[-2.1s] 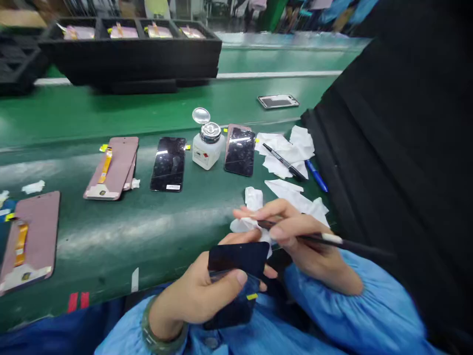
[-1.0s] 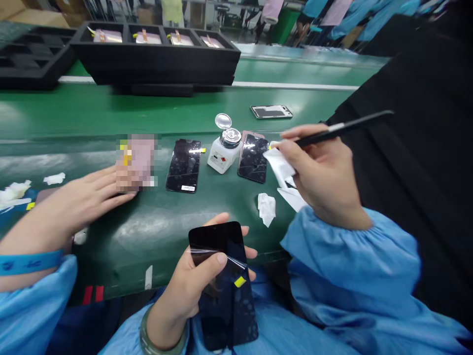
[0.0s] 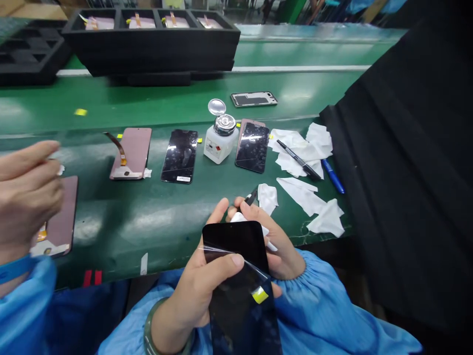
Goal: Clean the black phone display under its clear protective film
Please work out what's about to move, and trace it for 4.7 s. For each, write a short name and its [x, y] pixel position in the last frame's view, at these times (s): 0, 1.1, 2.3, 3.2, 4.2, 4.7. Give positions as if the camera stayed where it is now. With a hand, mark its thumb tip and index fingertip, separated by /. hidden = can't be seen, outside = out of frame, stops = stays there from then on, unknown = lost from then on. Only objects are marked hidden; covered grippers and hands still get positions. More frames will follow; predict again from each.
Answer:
black phone display with pink back: [241, 293] [236, 288] [236, 285] [235, 283] stops
black tweezers: [253, 200] [240, 203] [246, 201] [240, 200] stops
left hand: [241, 246]/[218, 194] [241, 253]/[230, 206] [240, 249]/[227, 205] stops
right hand: [241, 200]/[235, 210] [232, 201]/[222, 221] [238, 198]/[234, 220] [230, 203]/[236, 226] [231, 204]/[223, 221] unknown

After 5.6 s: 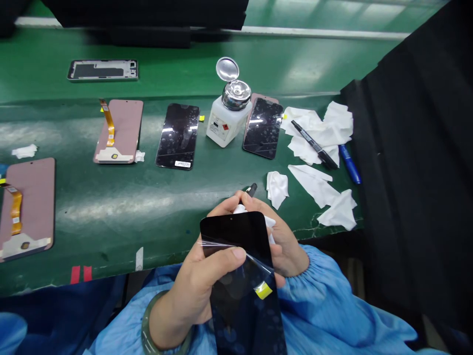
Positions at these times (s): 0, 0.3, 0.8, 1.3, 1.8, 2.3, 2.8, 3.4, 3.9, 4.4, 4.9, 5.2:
white cleaning wipe: [259, 218] [258, 219] [260, 220] [271, 221] [268, 221] [260, 218] [256, 218] [257, 218] [256, 217] [255, 216] [266, 223] [267, 220]
left hand: [248, 248]/[231, 195] [249, 249]/[225, 193] [251, 257]/[228, 194] [249, 250]/[236, 198] [244, 249]/[237, 198] [244, 247]/[231, 194] [245, 250]/[224, 193] [246, 250]/[229, 193] [245, 249]/[229, 195] [245, 249]/[227, 194] [244, 249]/[224, 197] [244, 246]/[234, 198]
right hand: [240, 194]/[237, 217] [238, 194]/[233, 214] [239, 197]/[236, 222] [245, 185]/[239, 202] [249, 188]/[239, 205] [233, 189]/[236, 219] [231, 196]/[232, 217] [233, 194]/[231, 221] [230, 195]/[230, 219] [233, 195]/[224, 214] [244, 189]/[234, 208] [250, 187]/[245, 195]

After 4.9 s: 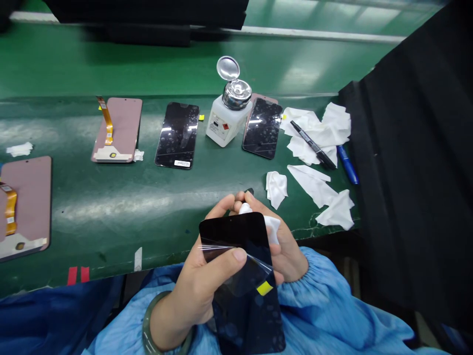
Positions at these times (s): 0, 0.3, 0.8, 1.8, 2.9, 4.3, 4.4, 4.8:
black phone display with pink back: [242, 282] [241, 281] [240, 280] [185, 227] [188, 228] hidden [160, 249] [212, 267]
black tweezers: [250, 192] [257, 188] [259, 188] [303, 188] [277, 201] [337, 183] [327, 200] [259, 219]
white cleaning wipe: [266, 223] [268, 220] [267, 219] [285, 226] [256, 225] [284, 199] [275, 197] [275, 197]
left hand: [245, 249]/[224, 196] [245, 245]/[234, 198] [244, 245]/[239, 206] [209, 223]/[220, 217] [212, 227]/[224, 220] unknown
right hand: [244, 189]/[234, 208] [251, 187]/[245, 195] [253, 185]/[247, 193] [276, 190]/[272, 196] [239, 214]/[237, 217] [292, 183]/[282, 182] [283, 196]/[269, 189] [225, 226]/[223, 217]

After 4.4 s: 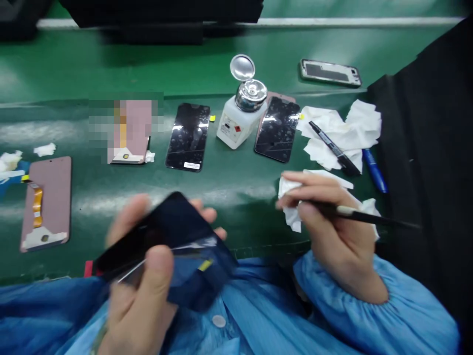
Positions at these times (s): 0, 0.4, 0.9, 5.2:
black phone display with pink back: [169, 254] [220, 273] [219, 270] [224, 240]
black tweezers: [351, 214] [271, 229] [262, 230] [253, 197]
left hand: [168, 240]/[168, 197] [206, 236]/[213, 208] [206, 232]/[214, 206] [204, 216]/[230, 202]
right hand: [298, 205]/[283, 197] [234, 233]/[232, 224] [244, 232]/[238, 223] [214, 209]/[229, 219]

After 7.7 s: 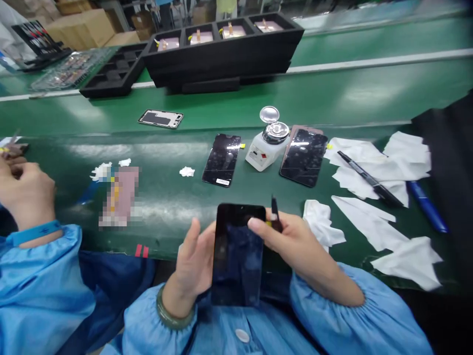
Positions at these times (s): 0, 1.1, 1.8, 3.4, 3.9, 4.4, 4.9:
black phone display with pink back: [239, 254] [248, 294] [246, 290] hidden [225, 234] [235, 245] [247, 258]
black tweezers: [275, 214] [305, 299] [296, 282] [267, 303] [292, 284] [321, 263] [299, 220]
clear protective film: [239, 254] [246, 281] [242, 277] [242, 259] [205, 279] [242, 273] [282, 283]
left hand: [219, 214]/[233, 193] [241, 264]/[239, 218] [236, 258]/[236, 218] unknown
right hand: [240, 219]/[255, 236] [263, 259]/[259, 268] [255, 254]/[253, 259] [247, 254]/[244, 264] [165, 334]/[181, 340] [265, 247]/[262, 255] [281, 222]/[283, 242]

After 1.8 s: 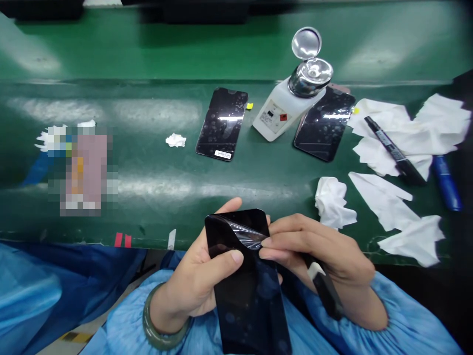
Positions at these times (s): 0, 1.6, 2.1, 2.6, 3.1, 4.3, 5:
black phone display with pink back: [248, 282] hidden [223, 219] [234, 232] [248, 246] stops
black tweezers: [322, 286] [288, 317] [331, 301] [391, 280] [333, 207] [266, 219] [278, 187]
clear protective film: [248, 276] [250, 257] [200, 274] [257, 284] [301, 284] [253, 258] [235, 238]
right hand: [263, 246]/[263, 254] [256, 250]/[253, 264] outside/[173, 352] [292, 250]/[284, 257] [307, 210]/[300, 232] [261, 216]/[250, 237] [246, 197]/[262, 200]

